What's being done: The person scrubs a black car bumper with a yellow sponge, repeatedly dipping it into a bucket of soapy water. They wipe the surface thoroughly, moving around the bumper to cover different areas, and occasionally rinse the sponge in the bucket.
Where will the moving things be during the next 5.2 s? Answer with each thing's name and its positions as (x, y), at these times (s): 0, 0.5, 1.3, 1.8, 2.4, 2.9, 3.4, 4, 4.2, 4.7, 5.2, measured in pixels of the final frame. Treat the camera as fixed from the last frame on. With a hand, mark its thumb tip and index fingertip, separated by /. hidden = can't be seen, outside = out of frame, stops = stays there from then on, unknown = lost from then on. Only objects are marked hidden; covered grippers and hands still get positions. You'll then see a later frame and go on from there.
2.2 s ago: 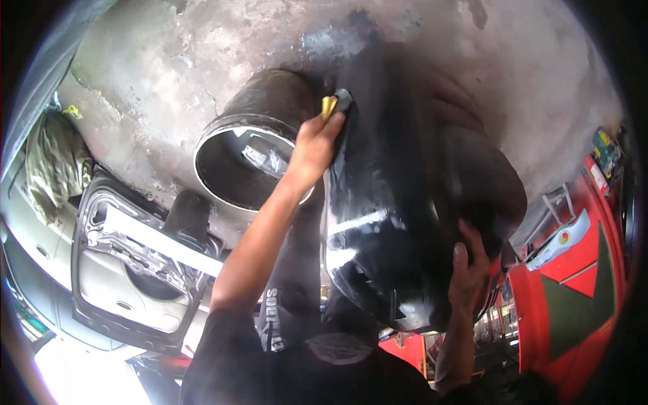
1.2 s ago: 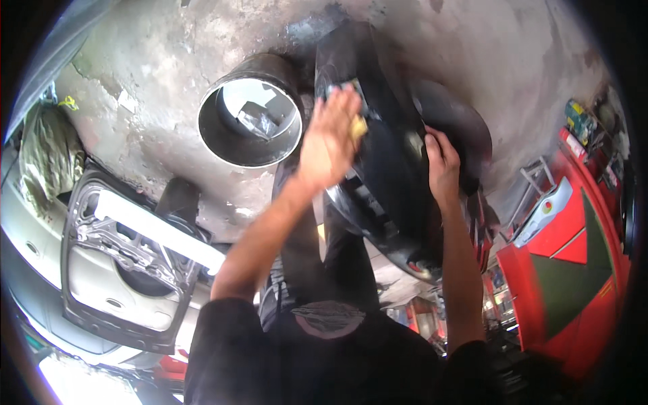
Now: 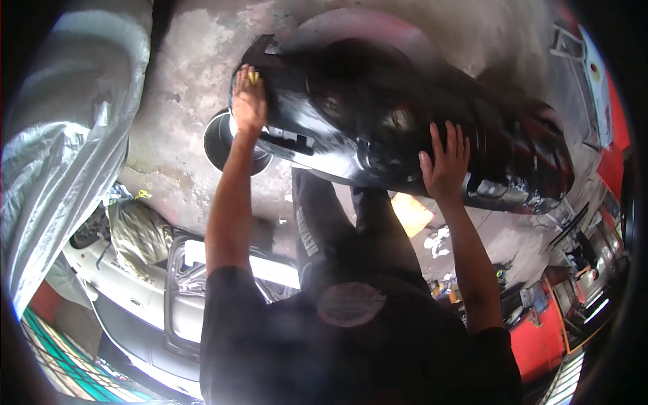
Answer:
yellow sponge with grey sandpaper: (252, 78) (325, 93) (372, 85) (401, 126) (441, 102) (424, 133) (403, 169) (337, 157) (364, 157) (321, 149) (286, 132)
left hand: (272, 89)/(268, 71) (335, 110)/(332, 84) (370, 105)/(369, 87) (396, 136)/(397, 112) (440, 120)/(434, 112) (470, 128)/(474, 118) (403, 182)/(419, 158) (349, 171)/(344, 148) (378, 170)/(365, 147) (337, 168)/(337, 144) (299, 139)/(284, 122)
right hand: (422, 153)/(434, 126) (418, 146)/(433, 122) (414, 146)/(429, 121) (420, 146)/(430, 126) (487, 181)/(505, 169) (481, 180)/(502, 167) (485, 174)/(502, 161) (491, 172)/(508, 160) (496, 173)/(512, 160) (503, 173)/(518, 161) (495, 164)/(516, 154)

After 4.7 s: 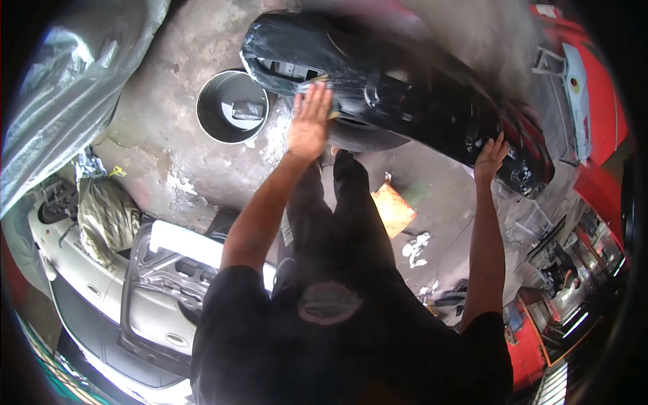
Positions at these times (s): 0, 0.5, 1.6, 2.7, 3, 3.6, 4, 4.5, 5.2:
yellow sponge with grey sandpaper: (322, 96) (291, 80) (283, 78) (225, 115) (242, 115) (243, 120) (236, 122) (239, 123) (242, 119)
purple-grey cloth: (247, 110) (247, 110) (247, 110) (247, 110) (247, 110) (239, 120) (234, 117) (237, 127) (224, 131)
left hand: (335, 120)/(339, 91) (300, 90)/(288, 71) (284, 82)/(274, 73) (225, 119)/(223, 116) (246, 115)/(241, 114) (237, 117)/(243, 118) (229, 125)/(228, 123) (234, 125)/(230, 119) (225, 124)/(231, 116)
right hand: (490, 140)/(503, 132) (483, 134)/(500, 127) (477, 135)/(497, 130) (248, 140)/(245, 133) (249, 123)/(249, 116) (251, 133)/(250, 131) (236, 120)/(238, 110) (248, 147)/(240, 144) (234, 149)/(231, 145)

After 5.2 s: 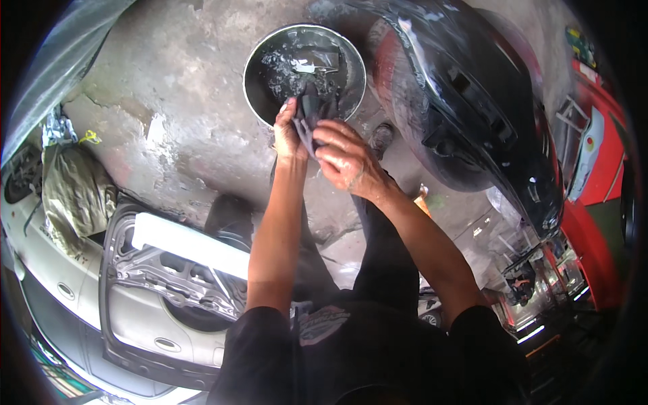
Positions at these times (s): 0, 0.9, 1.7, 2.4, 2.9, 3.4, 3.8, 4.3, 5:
yellow sponge with grey sandpaper: (309, 99) (347, 88) hidden hidden hidden (314, 61) stops
purple-grey cloth: (313, 124) (297, 100) (297, 88) (523, 147) (521, 90) (526, 189) (459, 95) outside (432, 42)
left hand: (294, 104)/(303, 93) (289, 100)/(292, 92) (303, 104)/(305, 98) (434, 157)/(427, 124) (448, 134)/(440, 123) (425, 121)/(419, 113) (370, 126)/(367, 116) (342, 155)/(348, 149) (284, 128)/(296, 122)
right hand: (325, 156)/(324, 151) (335, 85)/(351, 65) (311, 86)/(302, 89) (523, 151)/(532, 141) (522, 95)/(521, 86) (502, 175)/(524, 167) (442, 109)/(442, 87) (405, 9)/outside (422, 63)/(417, 45)

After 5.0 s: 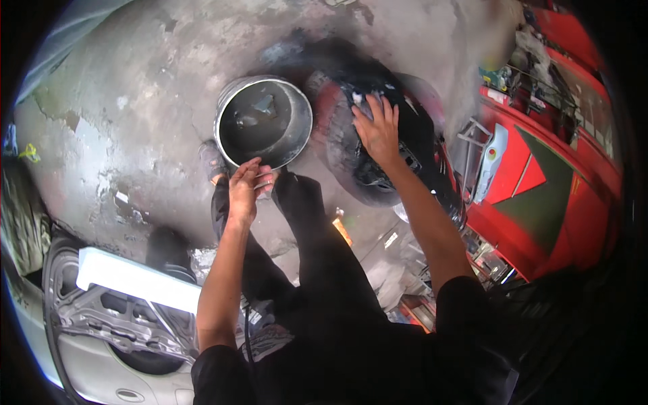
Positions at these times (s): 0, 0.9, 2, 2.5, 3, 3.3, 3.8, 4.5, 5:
purple-grey cloth: (371, 107) (353, 160) (352, 67) (316, 47) (353, 66) (335, 45) (441, 157) (451, 218) (433, 199)
left hand: (254, 165)/(260, 160) (248, 160)/(253, 157) (235, 104)/(227, 94) (232, 106)/(225, 93) (226, 112)/(220, 100) (225, 105)/(219, 96) (250, 94)/(239, 71) (421, 166)/(429, 151) (445, 177)/(447, 161)
right hand: (360, 121)/(359, 108) (347, 179)/(340, 169) (351, 91)/(343, 82) (317, 56)/(312, 52) (357, 77)/(350, 69) (339, 52)/(336, 48) (426, 161)/(434, 151) (446, 218)/(450, 216) (427, 194)/(441, 195)

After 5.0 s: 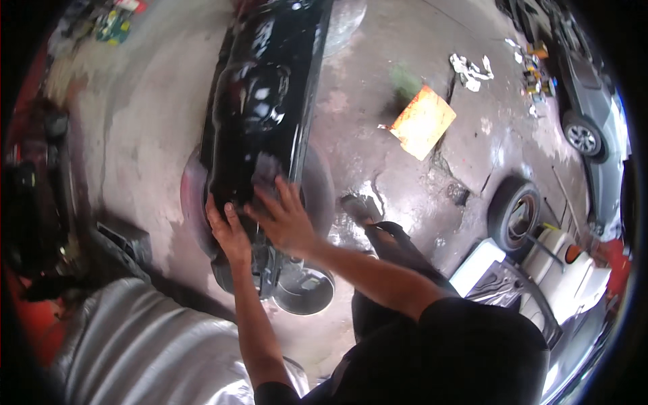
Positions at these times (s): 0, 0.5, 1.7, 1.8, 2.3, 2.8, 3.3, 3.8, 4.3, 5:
purple-grey cloth: (266, 174) hidden (283, 259) (284, 258) (319, 164) (312, 218) (308, 247) (306, 265) (325, 281) (228, 112)
left hand: (229, 207)/(214, 196) (229, 199)/(215, 189) (223, 188)/(208, 178) (224, 188)/(209, 178) (227, 191)/(211, 183) (230, 200)/(216, 191) (226, 189)/(209, 185) (331, 331)/(327, 329) (388, 335)/(390, 333) (240, 241)/(221, 237)
right hand: (267, 208)/(251, 191) (333, 5)/(327, 0) (288, 277)/(278, 268) (292, 279)/(284, 273) (314, 177)/(318, 153) (301, 24)/(295, 4) (315, 187)/(300, 177) (310, 275)/(307, 274) (326, 271)/(324, 269) (241, 130)/(228, 126)

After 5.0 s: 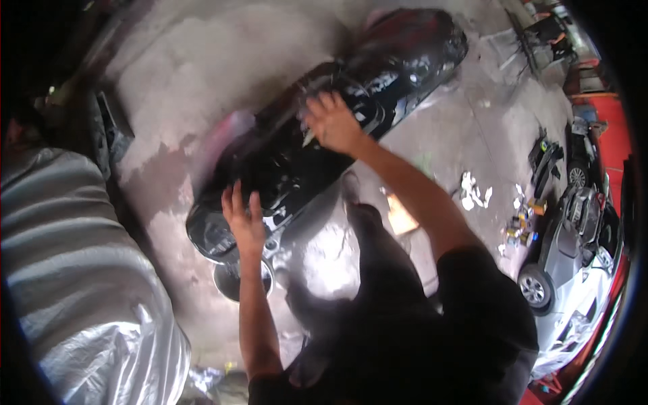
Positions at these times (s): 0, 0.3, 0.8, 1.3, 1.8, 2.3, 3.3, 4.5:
purple-grey cloth: (314, 106) (396, 47) (301, 87) (273, 127) (387, 42) (387, 29) (408, 42) (390, 73)
left hand: (251, 203)/(234, 189) (272, 182)/(247, 175) (276, 182)/(249, 177) (280, 180)/(253, 174) (284, 171)/(261, 167) (316, 141)/(291, 143) (309, 146)/(284, 149) (299, 128)/(275, 131)
right hand: (312, 126)/(305, 115) (387, 60)/(381, 54) (306, 97)/(301, 97) (288, 132)/(282, 132) (384, 51)/(381, 50) (391, 37)/(384, 34) (411, 50)/(404, 43) (389, 96)/(384, 80)

